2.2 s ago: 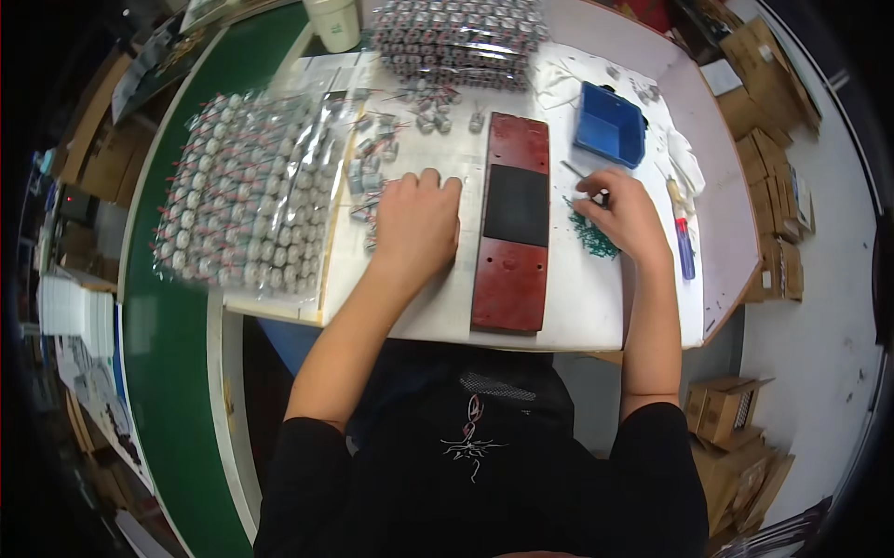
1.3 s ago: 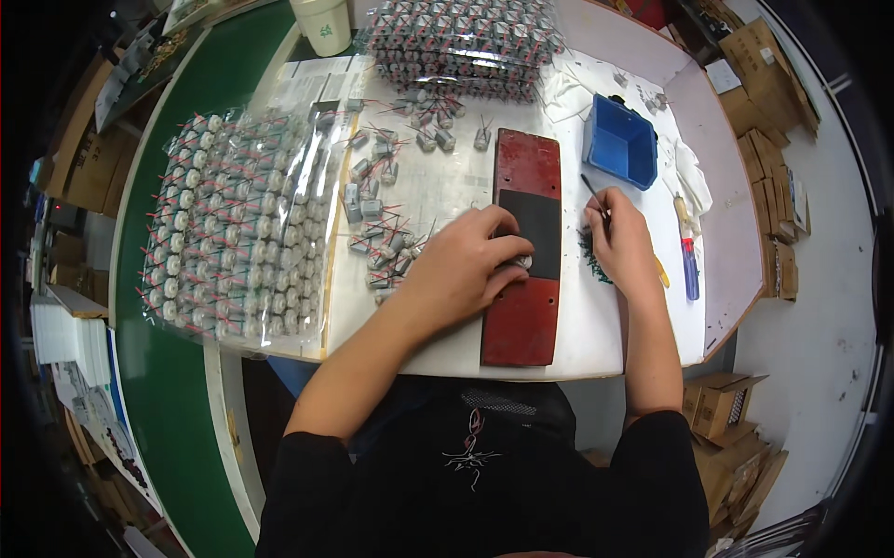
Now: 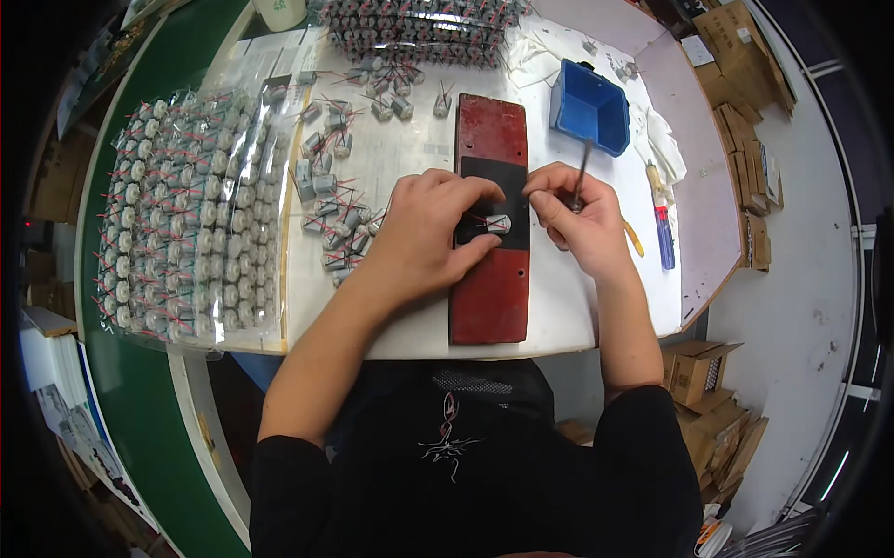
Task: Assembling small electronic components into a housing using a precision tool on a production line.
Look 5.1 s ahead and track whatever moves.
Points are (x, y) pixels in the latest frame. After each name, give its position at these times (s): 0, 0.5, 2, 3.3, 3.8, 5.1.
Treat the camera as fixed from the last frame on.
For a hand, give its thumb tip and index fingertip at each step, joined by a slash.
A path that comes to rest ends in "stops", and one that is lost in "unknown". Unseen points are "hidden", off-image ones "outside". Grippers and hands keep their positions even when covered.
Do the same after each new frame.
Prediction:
thin metal hand tool: (580, 179) (551, 190) (529, 220) (521, 218) (495, 114) (573, 155)
small silver motor with wires: (497, 223) (500, 227) (497, 228) (496, 229) (485, 129) (477, 118)
left hand: (491, 241)/(500, 206) (488, 239)/(491, 224) (502, 235)/(504, 215) (500, 238)/(505, 215) (416, 194)/(400, 173) (480, 202)/(463, 187)
right hand: (529, 200)/(530, 196) (509, 223)/(518, 218) (538, 227)/(555, 224) (532, 217)/(558, 226) (491, 140)/(500, 121) (556, 182)/(565, 180)

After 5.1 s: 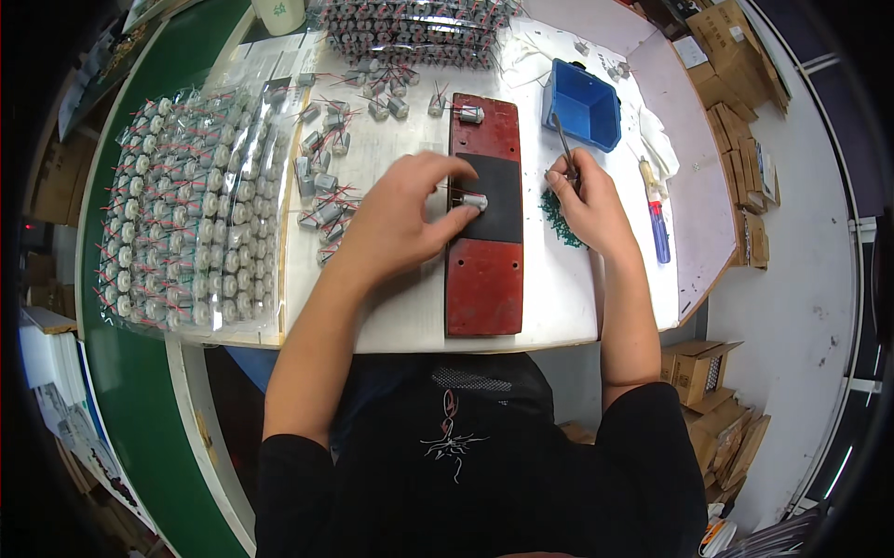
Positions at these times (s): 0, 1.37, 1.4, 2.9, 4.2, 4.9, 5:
thin metal hand tool: (566, 151) (551, 164) (551, 164) (526, 182) (532, 187) (517, 216) (516, 214)
small silver motor with wires: (475, 202) hidden hidden (482, 223) (482, 220) (488, 223) (489, 221)
left hand: (473, 195)/(457, 181) (491, 207)/(488, 196) (490, 206)/(487, 195) (480, 234)/(482, 193) (498, 235)/(489, 205) (497, 236)/(499, 209) (498, 235)/(501, 208)
right hand: (550, 177)/(559, 176) (515, 194)/(512, 186) (515, 193)/(511, 186) (495, 216)/(499, 204) (497, 218)/(509, 211) (528, 217)/(552, 227) (523, 212)/(546, 225)

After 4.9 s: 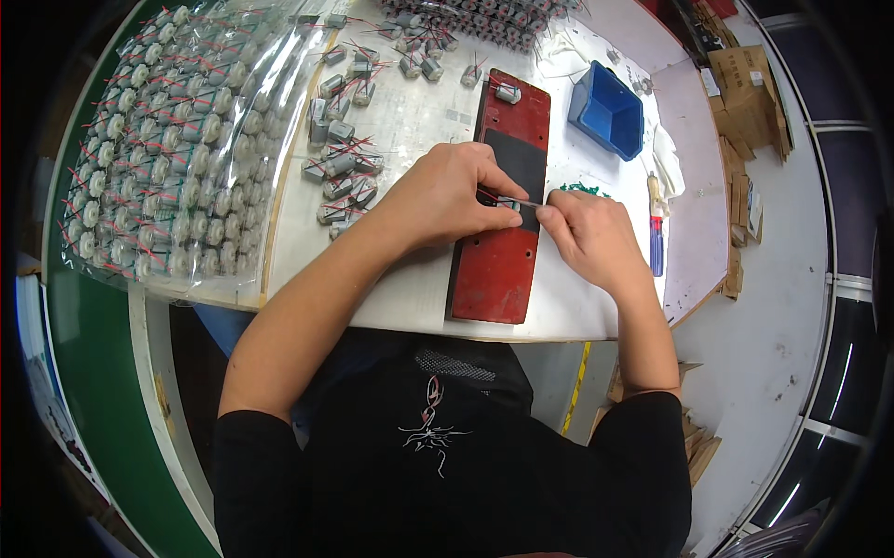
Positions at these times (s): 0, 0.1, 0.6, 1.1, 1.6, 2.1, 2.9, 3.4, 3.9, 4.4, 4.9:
thin metal hand tool: (531, 205) (529, 202) (520, 202) (517, 202) (511, 119) (594, 166) (611, 153) (565, 155) (545, 162) (540, 158) (558, 159)
small silver motor with wires: (508, 206) (510, 205) (509, 207) (507, 206) (507, 123) (509, 107) stops
left hand: (511, 222)/(517, 194) (513, 221)/(518, 194) (509, 220)/(516, 194) (504, 217)/(513, 185) (424, 106)/(435, 65) (435, 108)/(450, 93) (499, 211)/(513, 180) (500, 208)/(503, 177) (502, 210)/(500, 155) (511, 209)/(504, 169) (510, 213)/(517, 189)
right hand: (543, 208)/(563, 222) (538, 202)/(556, 219) (524, 201)/(551, 226) (526, 206)/(556, 227) (506, 136)/(513, 117) (574, 191)/(582, 184) (575, 172)/(578, 169) (528, 177)/(528, 174) (512, 192)/(518, 185) (512, 195)/(521, 189) (552, 182)/(559, 196)

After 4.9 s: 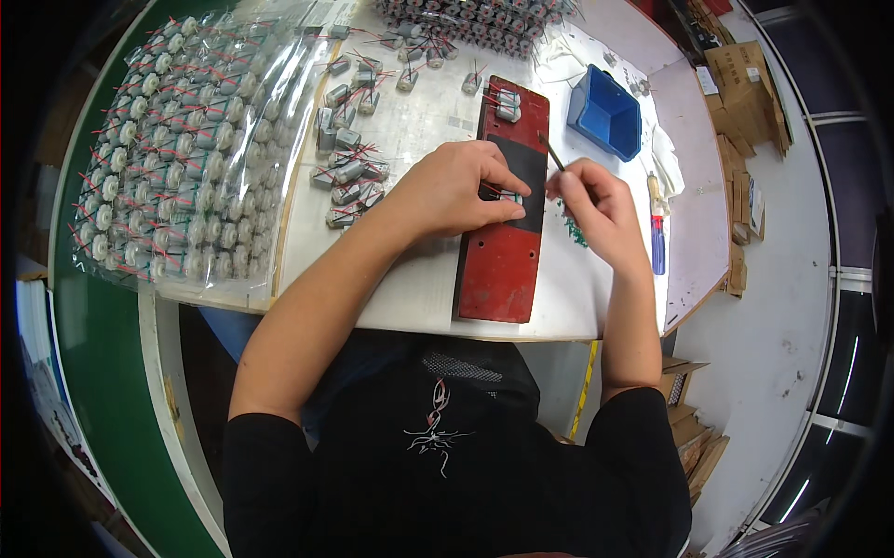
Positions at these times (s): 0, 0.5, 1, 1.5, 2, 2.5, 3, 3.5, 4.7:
thin metal hand tool: (557, 162) (527, 195) (524, 203) (535, 201) (518, 198) (517, 181) (604, 145) (558, 171) (573, 158)
small silver motor with wires: (511, 199) (511, 199) (513, 202) (511, 202) (510, 200) (505, 173) (509, 125) stops
small silver motor with wires: hidden hidden hidden hidden hidden hidden (435, 119) (510, 193) hidden
left hand: (513, 216)/(519, 192) (514, 215)/(520, 191) (514, 219)/(517, 199) (511, 217)/(518, 199) (512, 217)/(518, 193) (414, 99)/(426, 82) (418, 125)/(428, 113) (498, 207)/(506, 181) (509, 189)/(504, 185)
right hand: (552, 185)/(559, 198) (534, 196)/(556, 213) (530, 208)/(549, 226) (543, 204)/(561, 223) (526, 201)/(552, 223) (500, 189)/(504, 170) (578, 156)/(582, 148) (552, 194)/(559, 188) (530, 181)/(530, 173)

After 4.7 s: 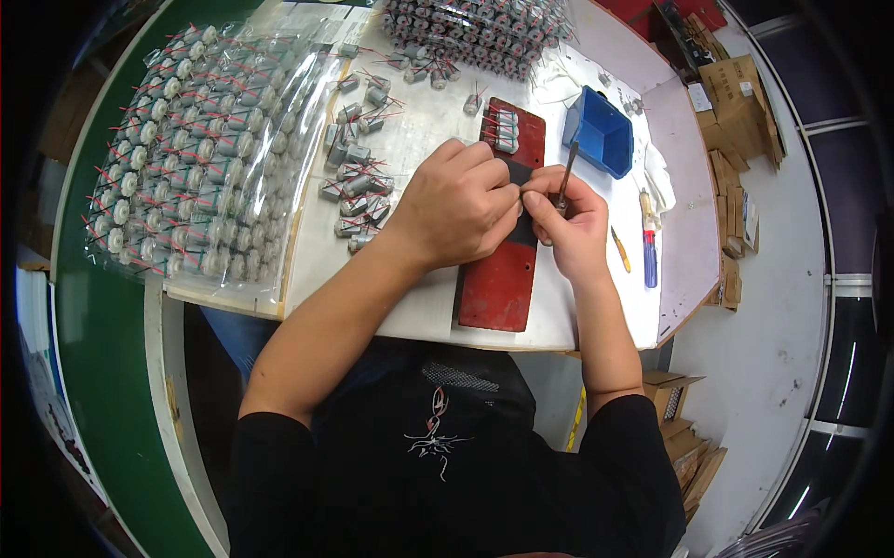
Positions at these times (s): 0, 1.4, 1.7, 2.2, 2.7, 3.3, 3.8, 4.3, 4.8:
thin metal hand tool: (567, 176) (544, 175) (541, 175) (531, 175) (532, 174) (540, 173) (536, 172) (541, 173) (550, 176)
left hand: (507, 205)/(502, 201) (504, 204)/(506, 186) (505, 207)/(508, 187) (501, 218)/(509, 182) (499, 219)/(510, 174) (503, 215)/(513, 175) (501, 217)/(510, 176) (507, 215)/(510, 174) (520, 219)/(518, 192)

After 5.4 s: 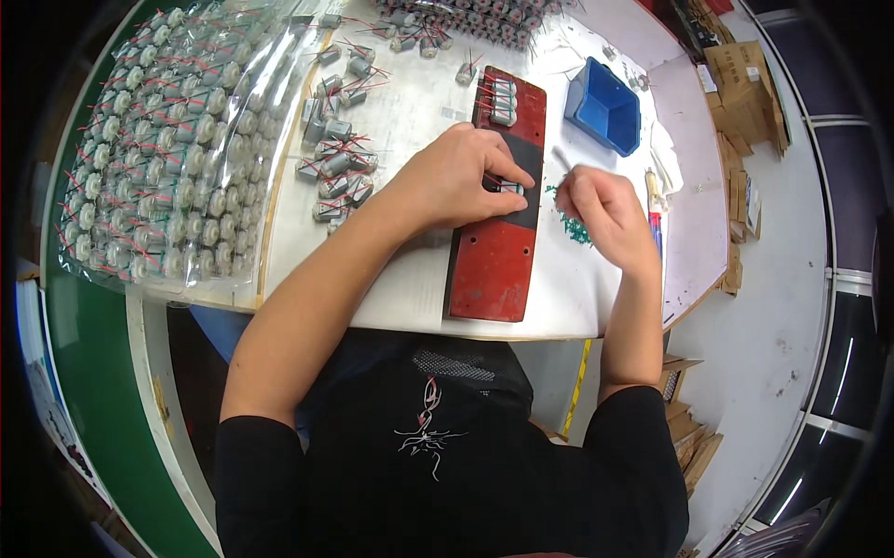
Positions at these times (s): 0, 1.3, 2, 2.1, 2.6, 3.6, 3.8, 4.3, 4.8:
thin metal hand tool: (564, 163) (554, 176) (548, 151) (549, 152) (610, 162) (599, 171) (615, 181) (623, 196) (611, 198)
tiny green plastic clip: hidden hidden hidden hidden hidden hidden (551, 181) (558, 202) (557, 211)
left hand: (514, 204)/(523, 182) (515, 202)/(523, 181) (510, 195)/(518, 160) (509, 194)/(516, 161) (525, 195)/(545, 158) (524, 177)/(556, 153) (532, 187)/(557, 140) (533, 208)/(555, 166) (531, 216)/(554, 190)
right hand: (560, 185)/(569, 208) (540, 189)/(554, 207) (517, 184)/(525, 181) (517, 185)/(525, 182) (552, 181)/(557, 173) (538, 182)/(546, 170) (550, 187)/(558, 177) (555, 211)/(566, 197) (558, 218)/(566, 202)

